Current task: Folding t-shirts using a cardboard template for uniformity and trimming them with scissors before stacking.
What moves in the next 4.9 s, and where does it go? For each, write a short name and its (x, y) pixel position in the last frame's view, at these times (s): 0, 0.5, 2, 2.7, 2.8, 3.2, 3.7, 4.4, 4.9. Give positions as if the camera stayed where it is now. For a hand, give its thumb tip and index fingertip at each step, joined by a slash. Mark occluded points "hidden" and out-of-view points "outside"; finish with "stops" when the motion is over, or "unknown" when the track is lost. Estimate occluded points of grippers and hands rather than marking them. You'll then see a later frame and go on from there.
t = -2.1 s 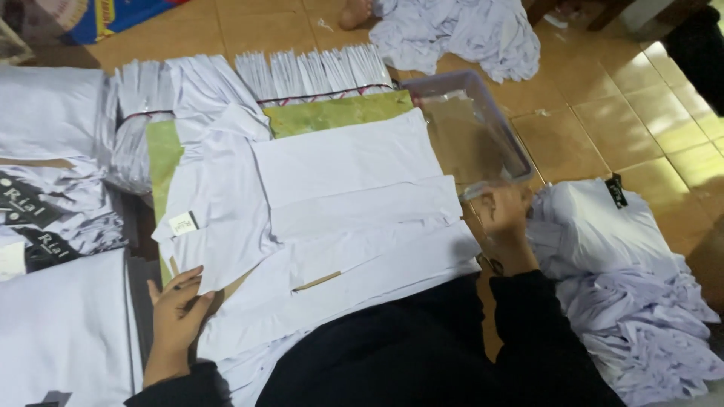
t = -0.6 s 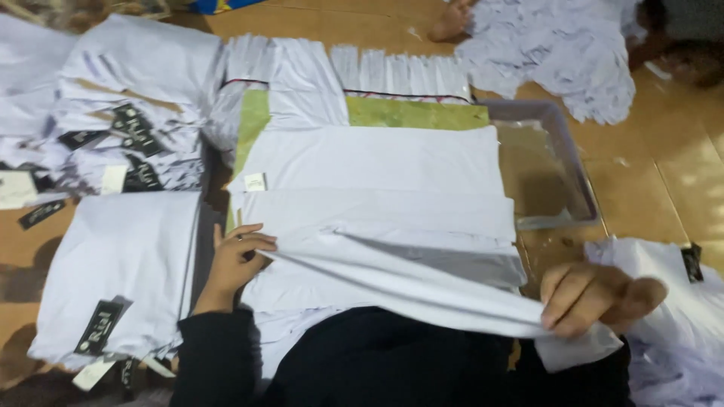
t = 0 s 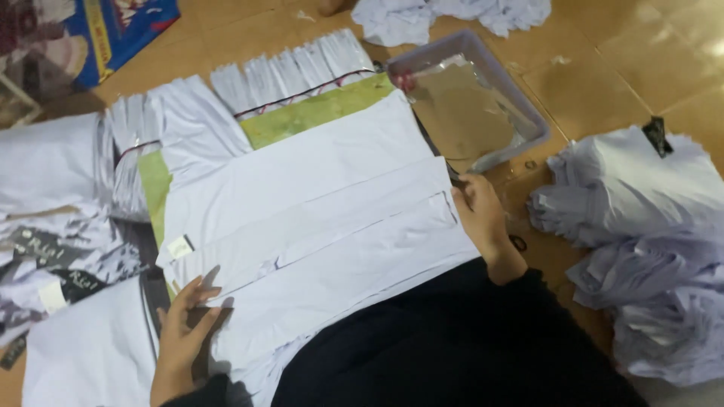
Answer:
white long-sleeved t-shirt: (328, 260) (354, 236) (328, 244) (267, 287) (262, 293) (248, 304) (245, 304) (234, 327) (241, 319)
left hand: (218, 306)/(205, 278) (347, 288)/(332, 240) (391, 210)/(397, 209) (200, 304)/(223, 293) (188, 313)/(205, 299) (164, 308)/(153, 291) (239, 293)/(214, 264) (167, 350)/(169, 317) (307, 349)/(327, 328)
right hand: (453, 192)/(457, 181) (396, 239)/(396, 200) (401, 217)/(390, 202) (424, 224)/(416, 216) (399, 236)/(389, 227) (303, 305)/(286, 270) (289, 261)/(292, 222) (328, 281)/(326, 260) (311, 294)/(304, 268)

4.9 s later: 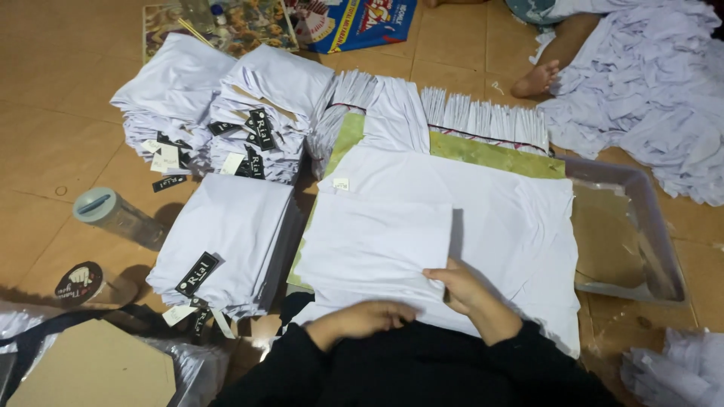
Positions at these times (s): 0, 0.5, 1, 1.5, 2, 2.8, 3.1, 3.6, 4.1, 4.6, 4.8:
white long-sleeved t-shirt: (379, 251) (410, 251) (426, 252) (420, 264) (398, 248) (223, 207) stops
white long-sleeved t-shirt: (469, 220) (469, 220) (469, 220) (469, 220) (469, 220) (469, 220) (485, 232) (483, 234) (463, 224) (455, 216) (448, 222)
left hand: (393, 312)/(411, 310) (340, 223)/(360, 221) (346, 206)/(357, 206) (357, 232)/(349, 209) (333, 243)/(321, 235) (187, 260)/(146, 289) (356, 253)/(356, 222) (368, 254)/(360, 226) (364, 256)/(358, 228) stops
right hand: (422, 274)/(419, 254) (464, 287)/(461, 268) (482, 291)/(479, 270) (474, 290)/(472, 266) (473, 268)/(459, 256) (483, 284)/(481, 265) (492, 303)/(498, 274) (578, 322)/(574, 321) (593, 327)/(597, 325) (601, 251)/(597, 265) (568, 199)/(567, 204)

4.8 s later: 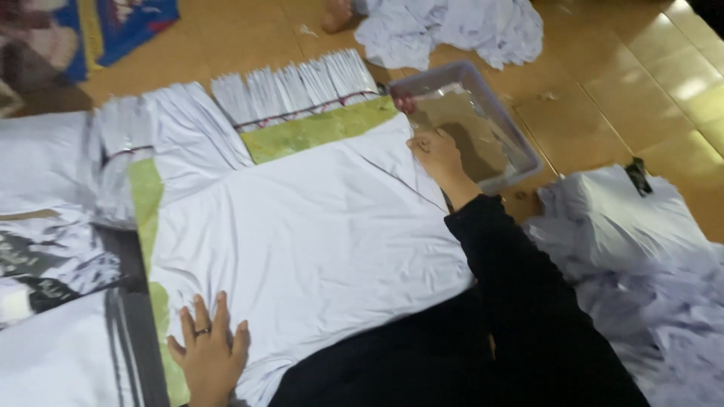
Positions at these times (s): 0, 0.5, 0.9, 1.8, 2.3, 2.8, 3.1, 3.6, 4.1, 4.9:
white long-sleeved t-shirt: (303, 243) (306, 235) (308, 227) (316, 241) (316, 241) (316, 241) (339, 267) (337, 241) (331, 252) (332, 242)
brown cardboard template: (464, 133) (464, 133) (464, 133) (461, 134) (501, 124) (402, 137) (291, 243) (294, 267) (267, 266) (237, 305)
left hand: (245, 327)/(221, 296) (243, 317)/(222, 292) (243, 309)/(234, 289) (241, 306)/(225, 287) (245, 311)/(224, 291) (175, 388)/(174, 379) (195, 393)/(195, 390) (178, 322)/(171, 326) (152, 382)/(158, 383) (199, 406)/(215, 402)
right hand: (411, 142)/(415, 143) (406, 103)/(409, 103) (427, 184)/(435, 160) (437, 177)/(431, 169) (559, 147)/(560, 137) (481, 188)/(482, 188) (361, 245)/(359, 242) (363, 270)/(360, 259) (345, 269)/(341, 256) (317, 295)/(321, 266)

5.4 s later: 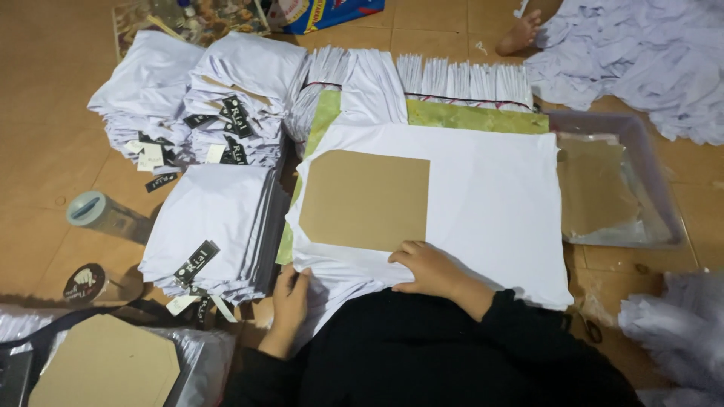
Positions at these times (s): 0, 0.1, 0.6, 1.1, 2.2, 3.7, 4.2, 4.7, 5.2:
white long-sleeved t-shirt: (430, 215) (431, 212) (429, 214) (427, 206) (432, 226) (429, 242) (427, 219) (424, 231) (424, 230)
left hand: (309, 270)/(310, 268) (296, 269)/(301, 273) (323, 308)/(311, 310) (297, 339)/(294, 342) (335, 219)/(330, 191) (354, 259)/(350, 231) (355, 233)/(335, 196) (345, 227)/(339, 215) (333, 229)/(335, 227)
right hand: (395, 289)/(390, 262) (393, 289)/(390, 261) (398, 276)/(394, 264) (533, 294)/(514, 269) (562, 228)/(564, 227) (550, 258)/(540, 238) (379, 190)/(371, 183) (471, 55)/(472, 56) (566, 184)/(572, 181)

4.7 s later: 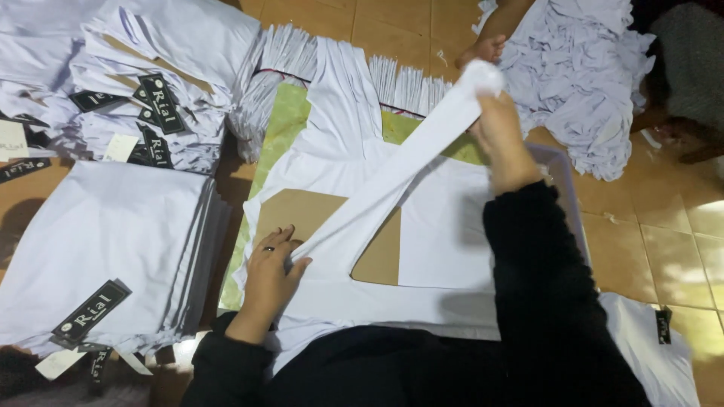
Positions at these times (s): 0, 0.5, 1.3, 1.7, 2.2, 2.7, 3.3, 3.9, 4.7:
white long-sleeved t-shirt: (379, 249) (389, 244) (404, 244) (410, 236) (409, 236) (416, 237) (416, 242) (397, 242) (399, 232)
left hand: (309, 261)/(301, 245) (294, 263)/(297, 261) (391, 270)/(402, 254) (396, 282)/(392, 236) (393, 282)/(390, 234) (393, 282)/(388, 234) (390, 259)/(387, 214) (299, 146)/(283, 141) (325, 148)/(315, 152)
right hand: (470, 84)/(468, 83) (531, 225)/(535, 222) (492, 269)/(494, 259) (527, 272)/(524, 270) (501, 265)/(502, 260) (447, 281)/(465, 250) (495, 248)/(501, 235) (394, 210)/(397, 204) (393, 208)/(400, 180)

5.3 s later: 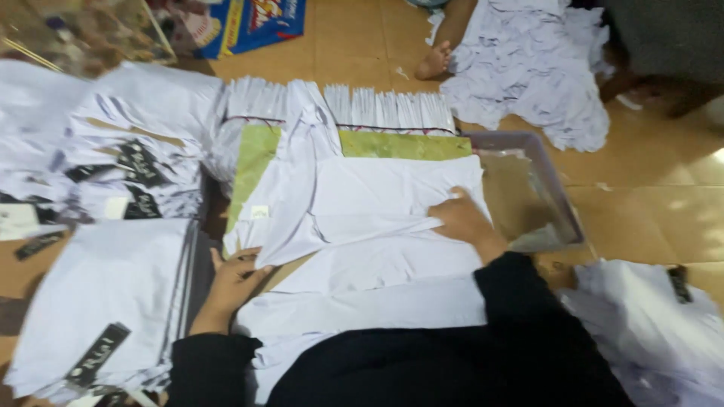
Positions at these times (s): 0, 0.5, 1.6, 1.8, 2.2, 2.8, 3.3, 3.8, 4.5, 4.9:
white long-sleeved t-shirt: (356, 260) (362, 266) (343, 260) (351, 270) (379, 271) (398, 269) (399, 257) (400, 260) (385, 259) (340, 268)
left hand: (270, 268)/(270, 269) (273, 273)/(269, 275) (273, 277)/(273, 268) (273, 283)/(275, 277) (275, 271)/(271, 278) (370, 301)/(364, 249) (401, 275)/(396, 231) (480, 264)/(474, 236) (451, 252)/(451, 237) (308, 259)/(321, 257)
right hand: (432, 227)/(428, 213) (486, 251)/(491, 223) (458, 194)/(464, 166) (579, 261)/(552, 282) (515, 258)/(514, 257) (413, 279)/(425, 242) (507, 227)/(503, 211) (495, 230)/(495, 227) (478, 233)/(461, 234) (512, 257)/(475, 254)

